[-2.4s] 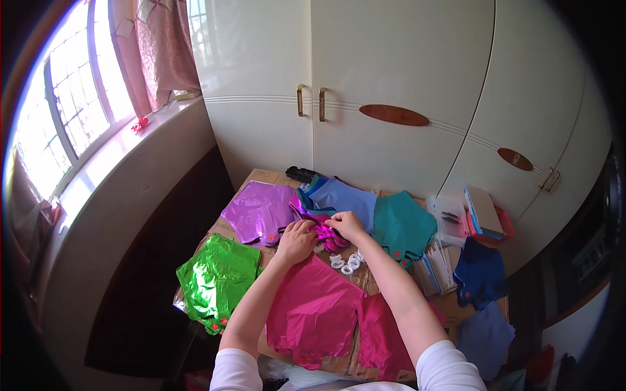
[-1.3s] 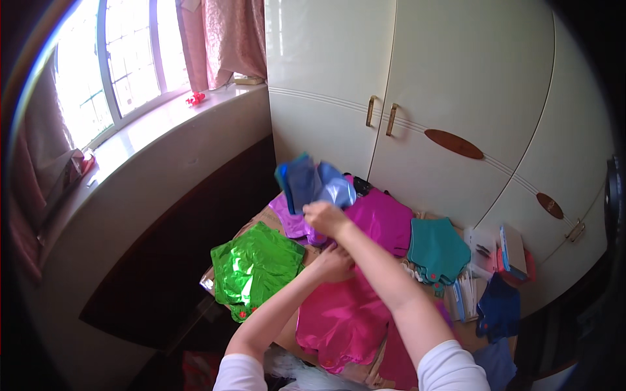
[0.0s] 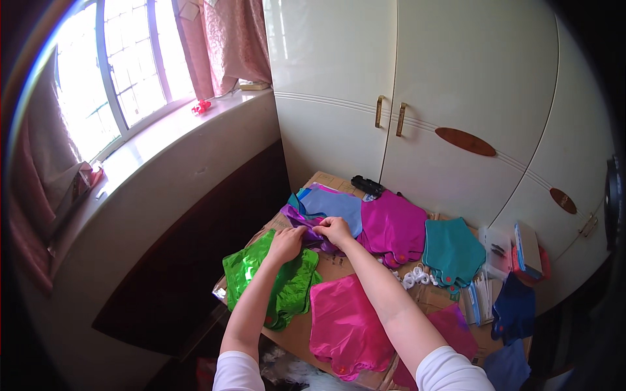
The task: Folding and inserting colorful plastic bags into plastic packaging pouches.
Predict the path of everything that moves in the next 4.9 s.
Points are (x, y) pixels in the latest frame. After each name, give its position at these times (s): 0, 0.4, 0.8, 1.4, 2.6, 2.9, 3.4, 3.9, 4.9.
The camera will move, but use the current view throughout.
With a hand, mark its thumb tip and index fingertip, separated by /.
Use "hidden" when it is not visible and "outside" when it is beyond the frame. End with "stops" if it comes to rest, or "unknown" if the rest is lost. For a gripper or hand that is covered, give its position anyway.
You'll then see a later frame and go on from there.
stack of colorful foil bags with a light blue top sheet: (329, 209) (327, 190) (359, 151) (272, 266) (279, 259) (333, 208) (492, 324) (439, 351) (415, 365)
left hand: (302, 237)/(304, 229) (306, 234)/(307, 234) (307, 235)/(306, 233) (232, 281)/(239, 273) (262, 293)/(247, 274) (266, 290)/(250, 264) (369, 340)/(376, 315) (399, 353)/(404, 336) outside
right hand: (313, 229)/(319, 228) (340, 196)/(342, 200) (365, 153)/(370, 150) (249, 304)/(253, 305) (264, 265)/(268, 263) (358, 204)/(363, 205) (469, 378)/(474, 375) outside/(404, 390) (444, 374)/(459, 355)

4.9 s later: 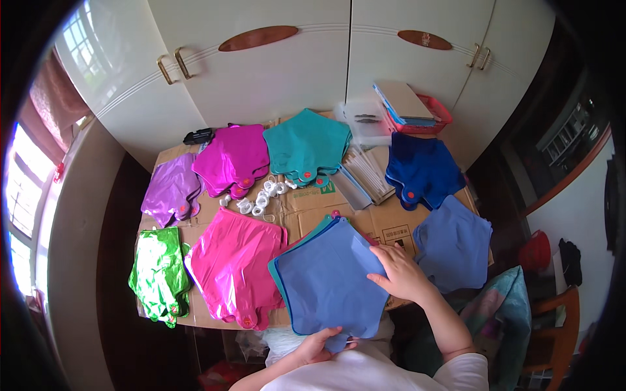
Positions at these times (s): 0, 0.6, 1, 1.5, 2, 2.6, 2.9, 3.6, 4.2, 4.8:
stack of colorful foil bags with a light blue top sheet: (331, 279) (346, 291) (344, 289) (341, 288) (346, 286) (347, 285) (347, 289) (348, 287) (346, 282) (347, 280)
left hand: (342, 329)/(352, 327) (340, 338)/(345, 333) (338, 336)/(352, 340) (343, 334)/(353, 341) (341, 327)/(360, 336) (350, 336)/(354, 335) (341, 328)/(359, 337) (351, 333)/(361, 338) (347, 327)/(354, 332) (348, 329)/(355, 331)
right hand: (370, 275)/(374, 246) (350, 230)/(348, 210) (339, 227)/(338, 214) (342, 222)/(347, 226) (360, 248)/(361, 244) (342, 222)/(354, 227) (349, 225)/(357, 230) (340, 225)/(354, 227) (356, 232)/(371, 237) (381, 250)/(384, 251)

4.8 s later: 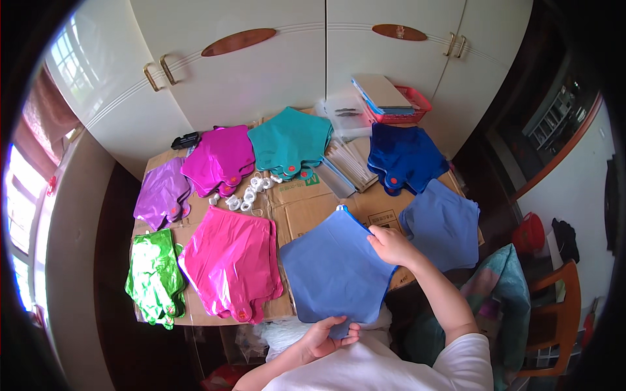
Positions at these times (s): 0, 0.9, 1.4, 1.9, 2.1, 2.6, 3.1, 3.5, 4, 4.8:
stack of colorful foil bags with a light blue top sheet: (337, 269) (340, 275) (342, 273) (340, 273) (339, 273) (338, 264) (335, 263) (336, 263) (335, 264) (348, 260)
left hand: (343, 317)/(350, 320) (347, 322)/(354, 321) (343, 322)/(351, 324) (345, 319)/(354, 324) (343, 318)/(350, 321) (347, 315)/(355, 318) (345, 313)/(351, 318) (343, 311)/(353, 315) (306, 284)/(295, 286) (318, 290)/(311, 286)
right hand: (369, 236)/(372, 237) (328, 211)/(337, 215) (336, 208)/(348, 212) (334, 210)/(345, 213) (333, 212)/(342, 214) (336, 207)/(337, 202) (326, 262)/(324, 242) (328, 267)/(327, 238) (326, 268)/(320, 242) (327, 275)/(322, 247)

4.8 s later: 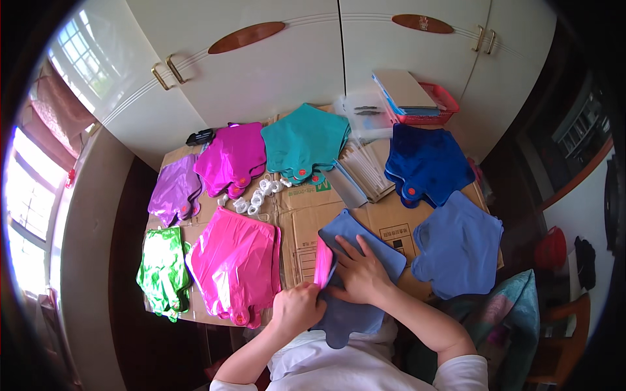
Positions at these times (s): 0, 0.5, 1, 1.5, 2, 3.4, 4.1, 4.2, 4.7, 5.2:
stack of colorful foil bags with a light blue top sheet: (354, 274) (353, 276) (351, 277) (352, 276) (353, 276) (354, 276) (340, 254) stops
left hand: (319, 302)/(313, 297) (334, 302)/(330, 293) (341, 299)/(331, 287) (338, 304)/(330, 255) (336, 309)/(333, 254) (323, 240)/(315, 236) (312, 248)/(308, 218) (313, 272)/(314, 230) (322, 306)/(323, 242) (325, 293)/(326, 232)
right hand: (330, 287)/(327, 258) (342, 273)/(338, 250) (345, 263)/(353, 261) (349, 262)/(353, 262) unknown

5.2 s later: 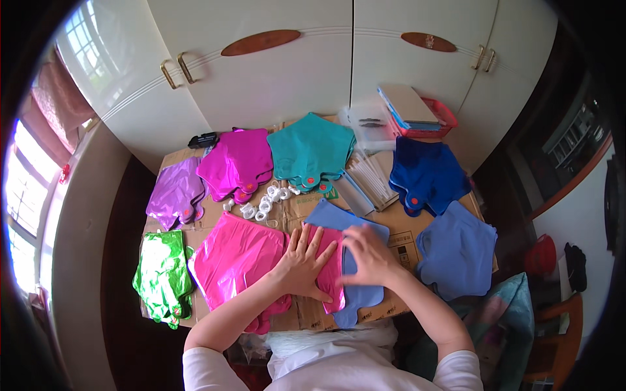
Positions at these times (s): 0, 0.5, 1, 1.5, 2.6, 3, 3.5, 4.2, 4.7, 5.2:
stack of colorful foil bags with a light blue top sheet: (347, 261) (347, 264) (349, 265) (336, 265) stops
left hand: (332, 298)/(333, 239) (333, 304)/(342, 251) unknown
right hand: (338, 279)/(347, 242) (361, 238)/(374, 218) (376, 247)/(385, 239) (353, 285)/(363, 254) (339, 285)/(338, 261) (339, 286)/(333, 265) (338, 287)/(332, 268) (337, 289)/(328, 269) (336, 291)/(331, 277) (336, 290)/(327, 270)

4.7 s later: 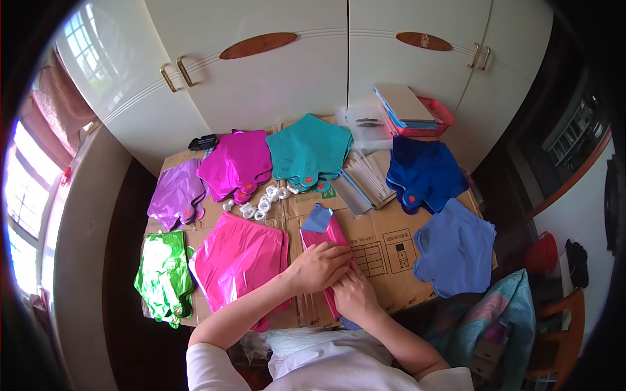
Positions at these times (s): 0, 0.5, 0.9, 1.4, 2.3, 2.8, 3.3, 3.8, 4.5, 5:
left hand: (343, 269)/(350, 253) (337, 242)/(338, 222) (338, 243)/(336, 216) (338, 244)/(336, 216) (338, 241)/(334, 212) (316, 248)/(293, 224) (322, 271)/(307, 262) (325, 272)/(309, 268) (330, 270)/(323, 255) (323, 270)/(310, 268)
right hand: (335, 289)/(330, 275) (335, 287)/(326, 267) (354, 264)/(347, 253) (357, 272)/(351, 254) (342, 290)/(337, 275) (342, 289)/(336, 274) (338, 290)/(333, 276) (339, 289)/(337, 275) stops

